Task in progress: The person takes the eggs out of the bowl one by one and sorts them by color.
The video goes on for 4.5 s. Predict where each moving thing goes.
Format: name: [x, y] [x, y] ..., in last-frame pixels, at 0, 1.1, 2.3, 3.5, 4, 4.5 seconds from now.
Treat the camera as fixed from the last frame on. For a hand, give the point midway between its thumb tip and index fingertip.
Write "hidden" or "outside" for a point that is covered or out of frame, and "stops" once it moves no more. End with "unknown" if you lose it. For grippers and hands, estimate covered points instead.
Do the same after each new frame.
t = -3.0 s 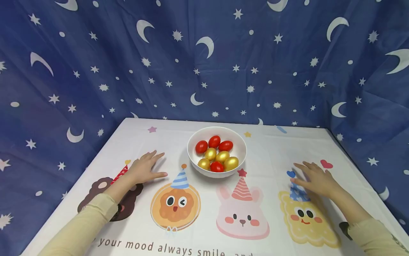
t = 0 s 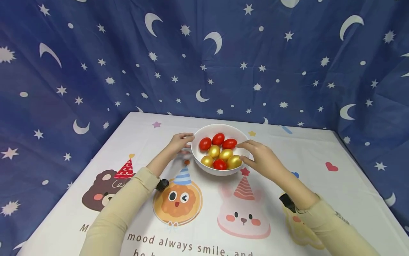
gold egg: [207, 161] [207, 161] [207, 160] [222, 157] [234, 161] [248, 162]
right hand: [238, 154] [209, 158] [204, 160] [220, 158] [232, 162] [244, 164]

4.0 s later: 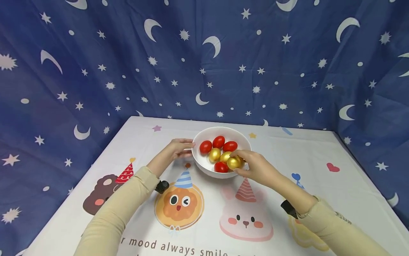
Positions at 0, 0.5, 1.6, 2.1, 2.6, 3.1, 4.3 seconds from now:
gold egg: [234, 163] [248, 164] [266, 156] [262, 150] [258, 154] stops
right hand: [232, 164] [244, 166] [262, 153] [259, 146] [256, 148] [255, 148] [254, 142]

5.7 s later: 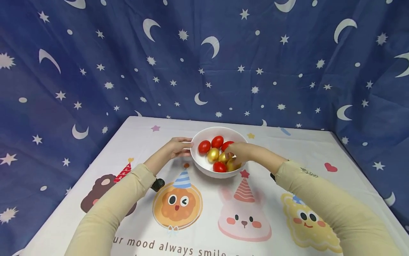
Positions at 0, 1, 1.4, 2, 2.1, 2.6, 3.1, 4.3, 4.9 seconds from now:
gold egg: [233, 164] [231, 164] [230, 158] [254, 142] [260, 142] [271, 149] [271, 154] stops
right hand: [231, 164] [229, 166] [229, 159] [252, 143] [255, 141] [267, 145] [266, 150] [268, 145] [264, 140]

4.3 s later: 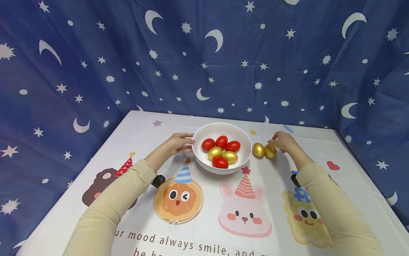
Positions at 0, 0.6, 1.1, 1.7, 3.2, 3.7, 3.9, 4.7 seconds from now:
right hand: [270, 142] [266, 138] [253, 137] [238, 144] [224, 157] [225, 161] [226, 162] [228, 155]

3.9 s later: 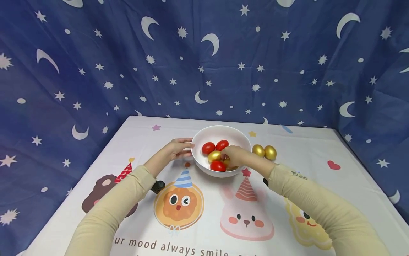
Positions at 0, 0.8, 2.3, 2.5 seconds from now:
gold egg: [228, 162] [230, 157] [245, 150] [251, 148]
right hand: [226, 165] [228, 158] [241, 149] [247, 147]

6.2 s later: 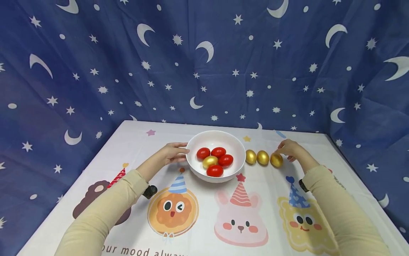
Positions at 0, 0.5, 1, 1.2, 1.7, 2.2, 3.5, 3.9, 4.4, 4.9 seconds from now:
right hand: [277, 151] [274, 144] [256, 141] [252, 141] [237, 141] [222, 143] [206, 156] [206, 162] stops

